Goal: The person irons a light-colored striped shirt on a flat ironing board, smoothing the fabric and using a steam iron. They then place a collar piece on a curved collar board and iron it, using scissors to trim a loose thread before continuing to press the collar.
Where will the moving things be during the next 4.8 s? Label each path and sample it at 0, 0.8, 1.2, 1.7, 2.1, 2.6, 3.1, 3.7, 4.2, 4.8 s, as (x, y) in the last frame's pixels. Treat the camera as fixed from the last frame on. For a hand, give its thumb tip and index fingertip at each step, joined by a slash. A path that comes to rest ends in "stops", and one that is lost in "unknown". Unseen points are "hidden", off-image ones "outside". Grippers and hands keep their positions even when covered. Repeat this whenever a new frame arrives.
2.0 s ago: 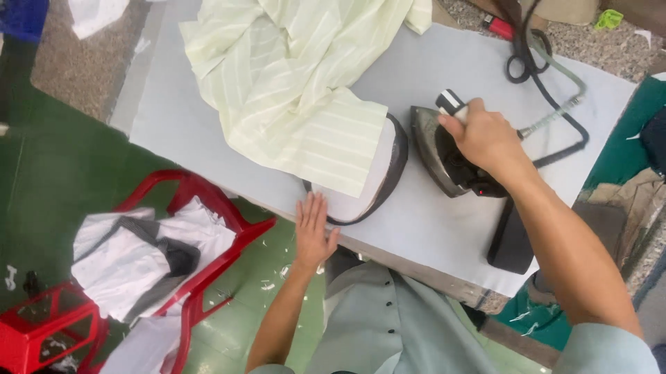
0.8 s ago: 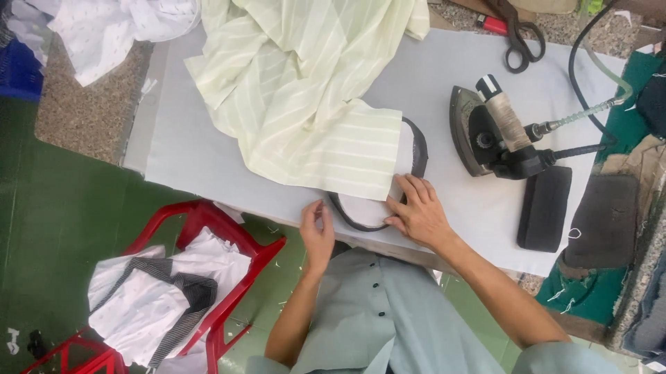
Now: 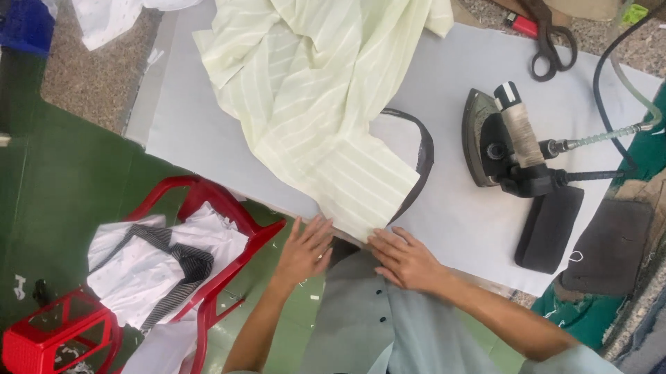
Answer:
steam iron: (510, 143) (505, 139) (503, 145) (433, 195) (410, 162) (385, 161) (382, 155) (400, 146) (411, 140) (472, 146)
pale green striped shirt: (310, 104) (315, 87) (314, 82) (311, 70) (309, 65) (310, 101) stops
black rectangular block: (548, 229) (548, 229) (548, 229) (548, 229) (548, 229) (548, 229) (548, 229) (548, 229) (534, 241) (462, 232)
left hand: (335, 247)/(334, 230) (401, 213)/(403, 176) (390, 173)/(397, 150) (392, 118)/(387, 113) (368, 103)/(357, 98) (359, 207)/(332, 188) (376, 201)/(339, 188) (449, 226)/(431, 205) (546, 281)/(548, 246) (456, 255)/(490, 235)
right hand: (374, 268)/(371, 245) (494, 174)/(534, 134) (499, 149)/(521, 120) (403, 192)/(415, 166) (369, 153)/(394, 149) (344, 171)/(363, 152) (344, 164)/(359, 149) (363, 154)/(381, 138) (370, 145)/(389, 125) (444, 128)/(472, 121)

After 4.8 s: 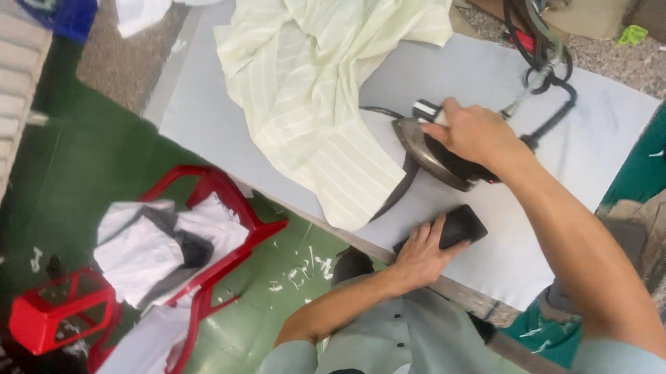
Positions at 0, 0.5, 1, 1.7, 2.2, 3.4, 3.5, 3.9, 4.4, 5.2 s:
steam iron: (454, 149) (528, 204) (550, 190) (540, 200) (540, 200) (540, 200) (540, 200) (540, 200) (540, 200) (546, 204)
pale green striped shirt: (310, 88) (310, 88) (310, 88) (309, 68) (284, 24) (316, 56) (312, 70) (313, 83) (311, 78) (319, 102)
black rectangular block: (442, 235) (440, 146) (494, 138) stops
oval black-rimmed pressing board: (371, 166) (371, 166) (371, 166) (371, 166) (358, 173) (362, 190) stops
left hand: (435, 257)/(468, 239) (443, 165)/(455, 139) (337, 155)/(336, 139) (272, 191)/(274, 190) (340, 169)/(318, 157) (237, 138)/(244, 133) (260, 161)/(269, 156) (269, 172)/(281, 159) (350, 187)/(353, 156) (422, 268)/(434, 240)
right hand: (425, 127)/(454, 124) (524, 176)/(556, 187) (546, 226)/(571, 202) (336, 226)/(342, 240) (261, 47)/(270, 77) (432, 168)/(427, 175) (432, 183)/(429, 189) (434, 196)/(449, 191) (352, 217)/(363, 187) (546, 196)/(577, 185)

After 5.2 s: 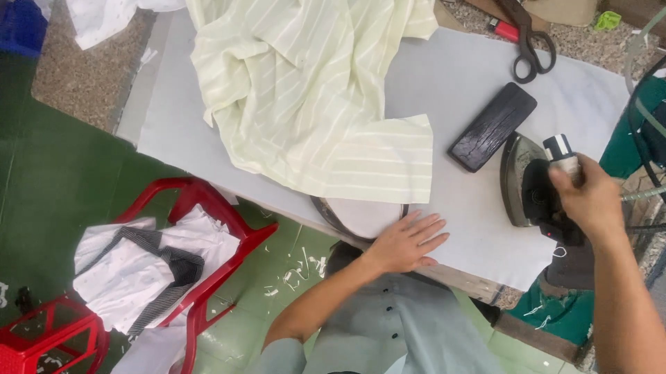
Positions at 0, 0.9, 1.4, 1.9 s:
steam iron: (547, 185) (373, 183) (388, 178) (476, 215)
left hand: (436, 261)/(444, 232) (410, 264)/(400, 251) (376, 264)/(363, 251) (385, 210)/(363, 172)
right hand: (548, 178)/(575, 164) (349, 200)/(362, 176) (354, 186)/(372, 169) (455, 193)/(482, 188)

